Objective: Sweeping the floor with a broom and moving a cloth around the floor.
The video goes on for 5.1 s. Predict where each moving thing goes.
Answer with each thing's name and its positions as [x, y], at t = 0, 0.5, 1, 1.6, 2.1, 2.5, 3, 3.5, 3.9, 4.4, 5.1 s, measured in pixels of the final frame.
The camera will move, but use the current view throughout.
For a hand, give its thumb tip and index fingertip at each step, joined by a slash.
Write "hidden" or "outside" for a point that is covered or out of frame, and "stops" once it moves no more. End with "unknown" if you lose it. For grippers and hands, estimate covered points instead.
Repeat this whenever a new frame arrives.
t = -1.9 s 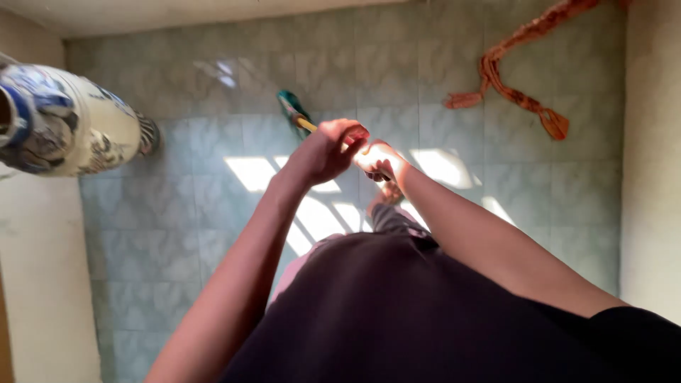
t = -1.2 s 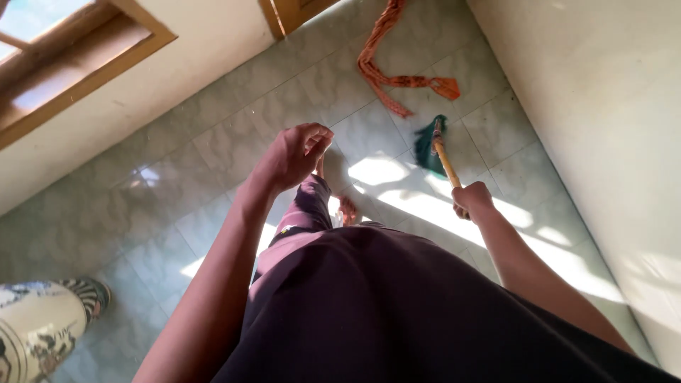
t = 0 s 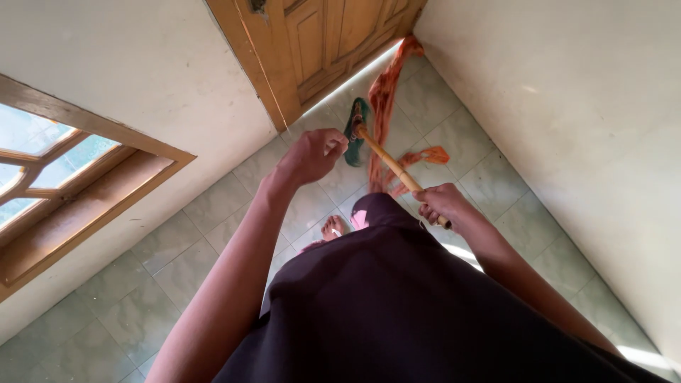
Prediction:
green-bristled broom with wooden handle: [381, 154] [341, 172] [349, 174] [406, 189] [462, 259] [485, 291] [429, 307] [423, 358] outside outside outside
left hand: [344, 148]/[344, 143] [334, 148]/[336, 145] [315, 177]/[314, 174] [405, 207]/[401, 202] [440, 298]/[434, 291] [486, 330]/[479, 320] [415, 370]/[411, 362] outside outside outside outside
right hand: [414, 193]/[415, 202] [381, 207]/[383, 204] [389, 203]/[396, 206] [441, 249]/[440, 248] [469, 289]/[471, 302] [507, 332]/[502, 337] [469, 340]/[484, 350] outside outside outside outside

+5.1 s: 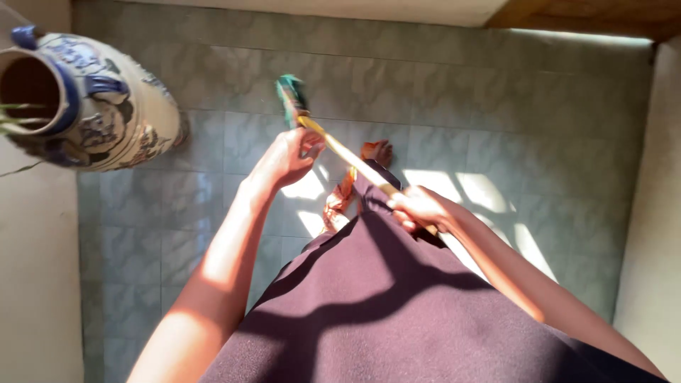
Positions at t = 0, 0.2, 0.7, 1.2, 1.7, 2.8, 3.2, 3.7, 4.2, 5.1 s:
green-bristled broom with wooden handle: [332, 144] [265, 101] [490, 66] outside outside [667, 32] [619, 19] [657, 64] [446, 164] [591, 180]
left hand: [320, 146]/[322, 139] [326, 100]/[323, 95] [400, 1]/[396, 4] outside outside outside outside outside [633, 87]/[620, 97] outside/[670, 172]
right hand: [391, 204]/[403, 218] [334, 131]/[343, 135] [511, 108]/[519, 111] [547, 44]/[547, 49] outside [635, 72]/[622, 79] [600, 41]/[591, 43] [575, 73]/[568, 73] [409, 137]/[406, 134] [557, 139]/[543, 153]

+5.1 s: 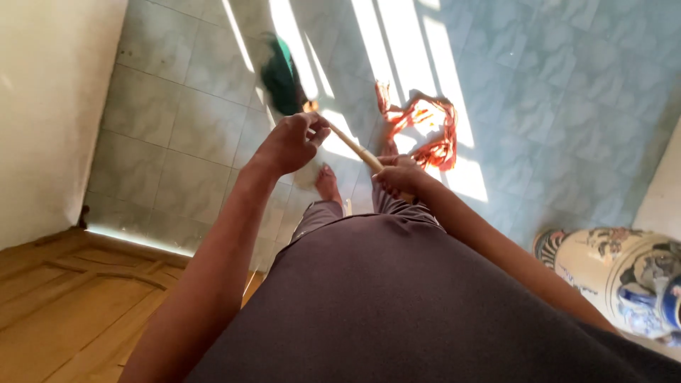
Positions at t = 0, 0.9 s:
green-bristled broom with wooden handle: [332, 128] [398, 146]
left hand: [325, 130]/[325, 130] [353, 126]/[356, 123]
right hand: [375, 182]/[371, 168] [393, 181]/[404, 181]

